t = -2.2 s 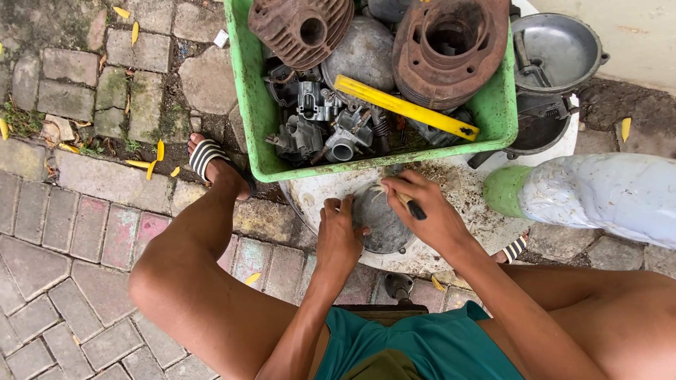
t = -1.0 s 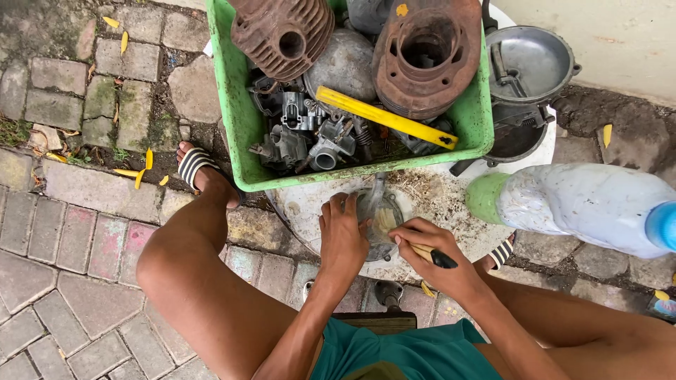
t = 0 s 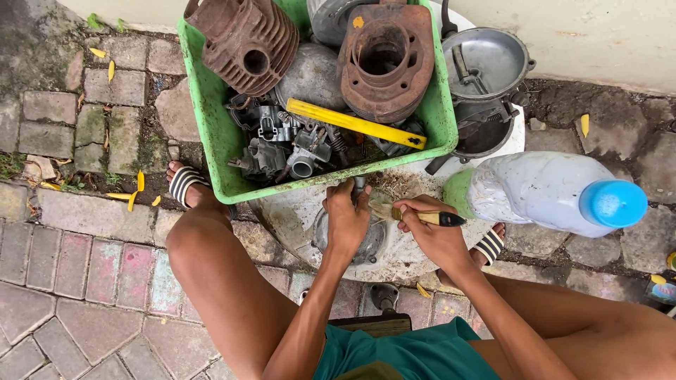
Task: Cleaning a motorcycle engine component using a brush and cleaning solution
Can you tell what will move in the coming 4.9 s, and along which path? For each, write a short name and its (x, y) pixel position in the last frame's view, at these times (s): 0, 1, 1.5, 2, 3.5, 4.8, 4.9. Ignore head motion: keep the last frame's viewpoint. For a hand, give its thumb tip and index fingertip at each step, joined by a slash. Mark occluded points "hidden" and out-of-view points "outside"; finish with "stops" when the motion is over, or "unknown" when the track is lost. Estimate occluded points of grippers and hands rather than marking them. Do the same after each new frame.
round gray metal engine cover: (353, 234) (377, 218) (354, 213) (350, 223) (359, 221) stops
wooden paintbrush with black tip: (417, 215) (459, 244) (426, 235) (374, 226) (364, 236) (381, 227) (388, 229)
left hand: (368, 191)/(366, 194) (360, 244)/(369, 242) (309, 230)/(312, 224) (340, 245)/(333, 243) (348, 252)/(350, 264) (351, 249)/(338, 255) (353, 249)/(340, 252)
right hand: (404, 210)/(393, 206) (440, 222)/(429, 218) (407, 222)/(398, 222) (361, 226)/(350, 213) (356, 247)/(346, 237) (374, 217)/(376, 237) (365, 216)/(359, 225)

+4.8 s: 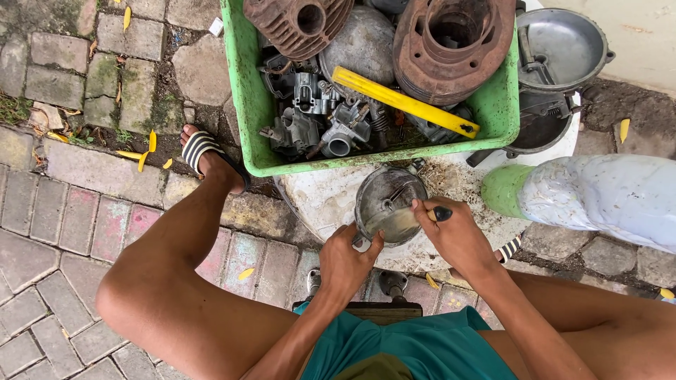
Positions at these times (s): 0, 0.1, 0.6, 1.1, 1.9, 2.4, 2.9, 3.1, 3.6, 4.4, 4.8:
wooden paintbrush with black tip: (419, 216) (429, 219) (438, 215) (438, 213) (425, 216) (431, 215) (431, 205) (428, 204) (414, 200) (392, 205) (402, 200)
left hand: (380, 235)/(363, 239) (382, 235)/(365, 237) (385, 235)/(367, 245) (388, 236)/(369, 236) (390, 238)/(369, 242) (391, 241)/(364, 231) (389, 237)/(368, 244) (388, 237)/(367, 246) (388, 236)/(373, 261) (371, 234)/(382, 264) (372, 242)/(381, 264)
right hand: (413, 205)/(411, 226) (406, 203)/(396, 211) (417, 201)/(405, 202) (420, 194)/(406, 205) (409, 213)/(408, 219) (416, 210)/(410, 204) (416, 196)/(405, 204) (412, 196)/(400, 205) (394, 194)/(389, 210) (376, 199)/(370, 211) (379, 194)/(374, 203)

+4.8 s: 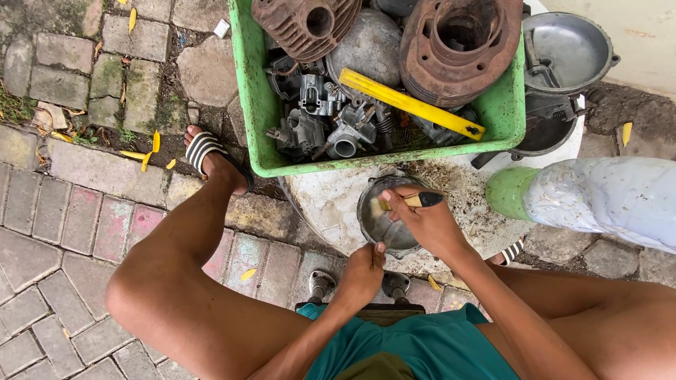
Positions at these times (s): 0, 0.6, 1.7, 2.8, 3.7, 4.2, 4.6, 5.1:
wooden paintbrush with black tip: (407, 202) (401, 211) (426, 203) (422, 204) (430, 205) (437, 222) (465, 233) (454, 241)
left hand: (376, 244)/(385, 265) (377, 246)/(387, 263) (379, 240)/(382, 256) (387, 241)/(383, 263) (384, 240)/(382, 249) (395, 252)/(384, 248) (416, 265)/(406, 265) (397, 232)/(391, 240)
right hand: (384, 196)/(379, 204) (379, 207)/(377, 221) (411, 194)/(413, 216) (395, 204)/(385, 198) (407, 202)/(414, 224) (408, 220)/(400, 214) (443, 240)/(420, 220) (467, 256)/(410, 235)

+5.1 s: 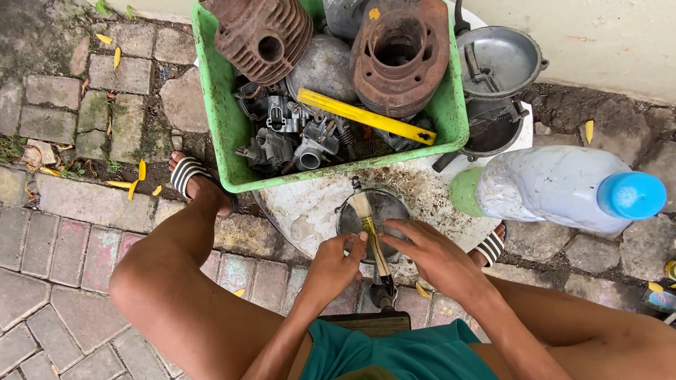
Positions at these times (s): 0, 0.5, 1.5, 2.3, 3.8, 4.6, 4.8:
wooden paintbrush with black tip: (374, 241) (374, 241) (374, 241) (345, 260) (365, 246) (361, 213) (362, 212)
plastic bottle with blue cap: (555, 189) (555, 189) (500, 251) (529, 279) (538, 303) (512, 307) (513, 311)
left hand: (366, 236)/(365, 246) (435, 234)/(421, 190) (382, 225)/(392, 211) (367, 223)/(356, 210) (370, 238)/(360, 212) (386, 244)/(376, 220) (387, 243)/(376, 220)
right hand: (437, 255)/(380, 238) (502, 238)/(544, 186) (479, 264)/(477, 233) (469, 265)/(486, 217) (481, 287)/(489, 274) (462, 286)/(497, 284) (466, 292)/(480, 280)

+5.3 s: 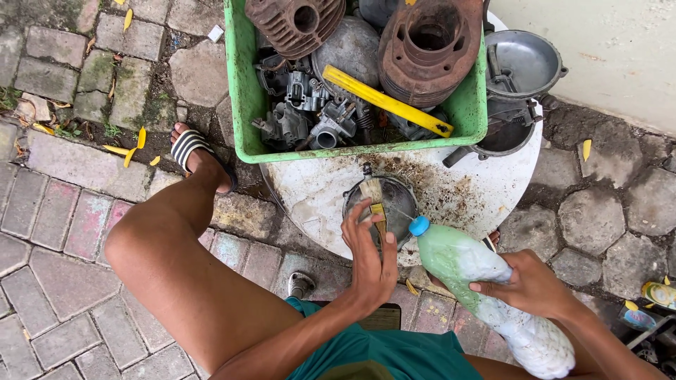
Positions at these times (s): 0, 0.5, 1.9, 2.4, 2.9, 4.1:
wooden paintbrush with black tip: (379, 222) (379, 222) (375, 224) (388, 223) (375, 215) (392, 204)
plastic bottle with blue cap: (494, 293) (520, 247) (536, 187) stops
left hand: (387, 233)/(379, 210) (478, 247)/(491, 214) (356, 216)/(361, 215) (356, 212)/(355, 208) (349, 213)/(346, 200) (345, 217)/(347, 199)
right hand: (472, 291)/(489, 292) (508, 268)/(528, 252) (407, 241)/(372, 232) (393, 234)/(383, 227) (361, 218)/(351, 212) (374, 207)/(366, 197)

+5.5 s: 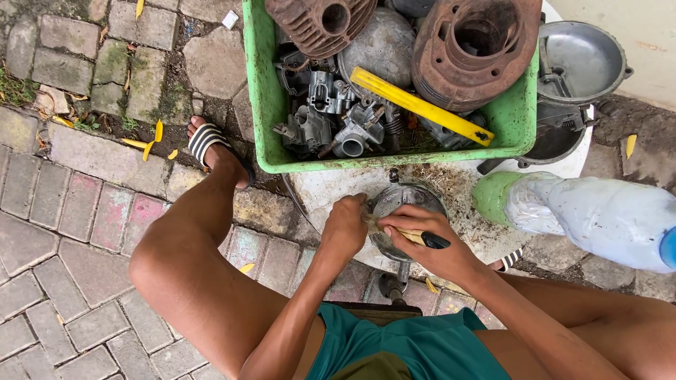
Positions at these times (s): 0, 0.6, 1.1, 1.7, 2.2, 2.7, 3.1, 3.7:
wooden paintbrush with black tip: (409, 233) (416, 228) (424, 229) (427, 223) (428, 221) (425, 223) (419, 235) (432, 224)
left hand: (358, 217)/(367, 203) (367, 220)/(370, 206) (372, 223)/(371, 207) (371, 225)/(370, 205) (371, 225)/(370, 203) (369, 225)/(369, 204) (378, 239)/(372, 201) (375, 241)/(371, 204)
right hand: (386, 231)/(375, 223) (396, 225)/(384, 219) (400, 224)/(390, 208) (402, 222)/(393, 208) (405, 215)/(397, 204) (405, 223)/(402, 214) (403, 248)/(401, 241) (412, 216)/(401, 206)

